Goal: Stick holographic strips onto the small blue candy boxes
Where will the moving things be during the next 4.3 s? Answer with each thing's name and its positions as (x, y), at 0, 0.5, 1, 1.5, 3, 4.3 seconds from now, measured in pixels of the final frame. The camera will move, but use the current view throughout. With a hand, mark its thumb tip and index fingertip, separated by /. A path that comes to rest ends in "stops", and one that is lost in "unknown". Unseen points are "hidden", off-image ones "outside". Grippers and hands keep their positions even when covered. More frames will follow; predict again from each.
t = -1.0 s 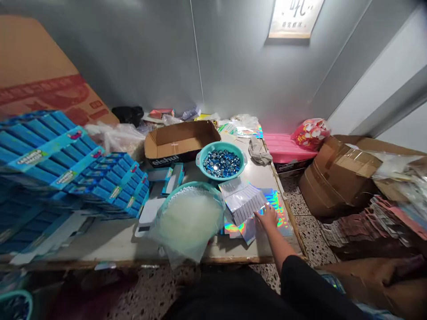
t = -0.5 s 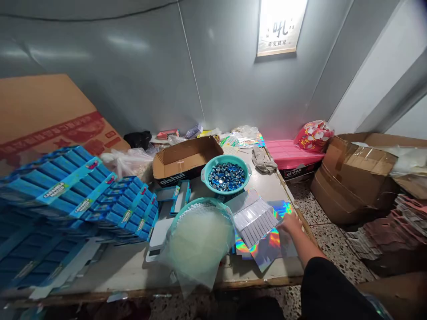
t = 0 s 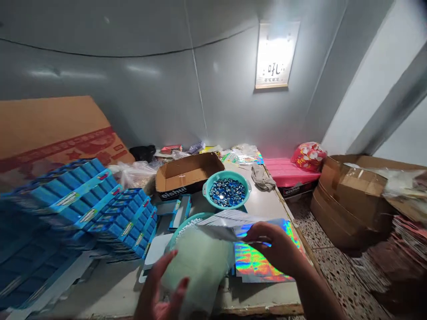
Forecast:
holographic sticker sheet: (230, 226) outside outside outside (242, 264) (205, 250)
holographic strip: hidden hidden hidden hidden outside (101, 268)
right hand: (249, 243)/(250, 244) (164, 267)/(145, 251) (102, 305)/(94, 319) outside (247, 251)/(249, 234) (107, 263)/(110, 270)

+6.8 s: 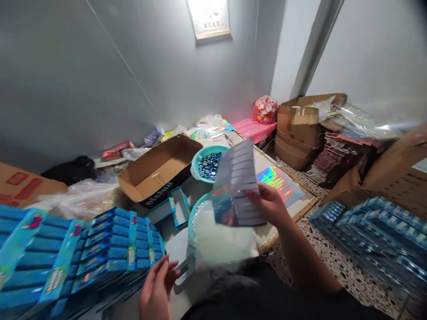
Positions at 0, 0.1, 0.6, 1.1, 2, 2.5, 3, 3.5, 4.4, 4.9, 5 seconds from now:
holographic sticker sheet: (236, 185) (184, 229) (114, 287) outside outside outside outside outside outside outside outside
left hand: (167, 258)/(168, 258) (144, 239)/(161, 231) (60, 293)/(107, 273) unknown
right hand: (246, 190)/(242, 191) (204, 225)/(202, 224) (114, 300)/(110, 282) (123, 305)/(100, 312) (136, 311)/(135, 313) (137, 309)/outside (129, 318)/outside outside (127, 312)/(132, 309) (125, 311)/(130, 305) (130, 305)/(137, 297)

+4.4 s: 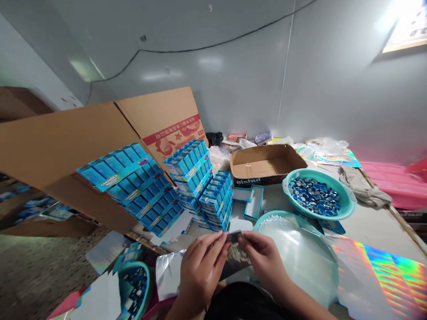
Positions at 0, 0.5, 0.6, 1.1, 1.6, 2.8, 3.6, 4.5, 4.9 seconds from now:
holographic sticker sheet: (223, 263) (197, 264) (196, 264) (292, 260) (292, 253) (286, 234) (293, 252) (241, 216) (268, 239)
holographic strip: (234, 236) (233, 234) (233, 234) (229, 238) (223, 232) (212, 195) hidden hidden hidden
left hand: (223, 245)/(227, 235) (229, 251)/(235, 249) (231, 256)/(237, 259) (209, 228)/(209, 231) (213, 225)/(211, 226) (206, 189)/(208, 184) (230, 235)/(237, 229) (245, 234)/(249, 230) unknown
right hand: (238, 240)/(233, 240) (238, 238)/(234, 237) (240, 238)/(236, 237) (325, 261)/(323, 262) (287, 238)/(287, 229) (216, 200)/(221, 205) (312, 263)/(306, 263) (251, 250)/(257, 218) (282, 241)/(271, 235)

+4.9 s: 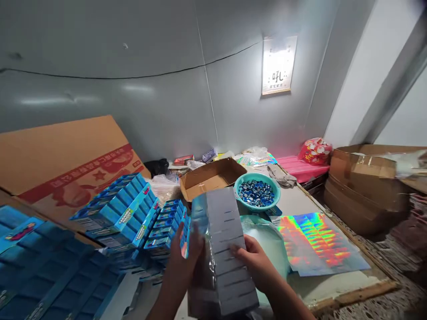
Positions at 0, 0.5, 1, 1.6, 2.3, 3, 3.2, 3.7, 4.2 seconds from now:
holographic sticker sheet: (220, 252) (226, 256) (221, 278) (210, 269) (234, 243) (256, 246) stops
holographic strip: hidden hidden hidden (216, 256) (184, 253) (164, 247) (165, 230) (169, 223) (168, 226)
right hand: (231, 246)/(224, 246) (240, 261)/(224, 250) (234, 271)/(228, 270) (213, 263)/(210, 262) (247, 246)/(251, 244) (174, 242)/(175, 238) (169, 224)/(175, 228) (172, 220)/(178, 222) (174, 226)/(176, 232)

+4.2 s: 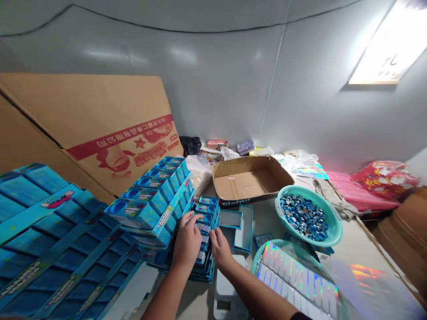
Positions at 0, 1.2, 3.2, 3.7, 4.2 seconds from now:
holographic sticker sheet: (297, 283) (284, 285) hidden hidden hidden
large flattened cardboard carton: (73, 138) (73, 138) (14, 203) outside outside
left hand: (193, 224)/(202, 217) outside outside outside outside
right hand: (211, 230)/(211, 238) (302, 285)/(300, 276) unknown

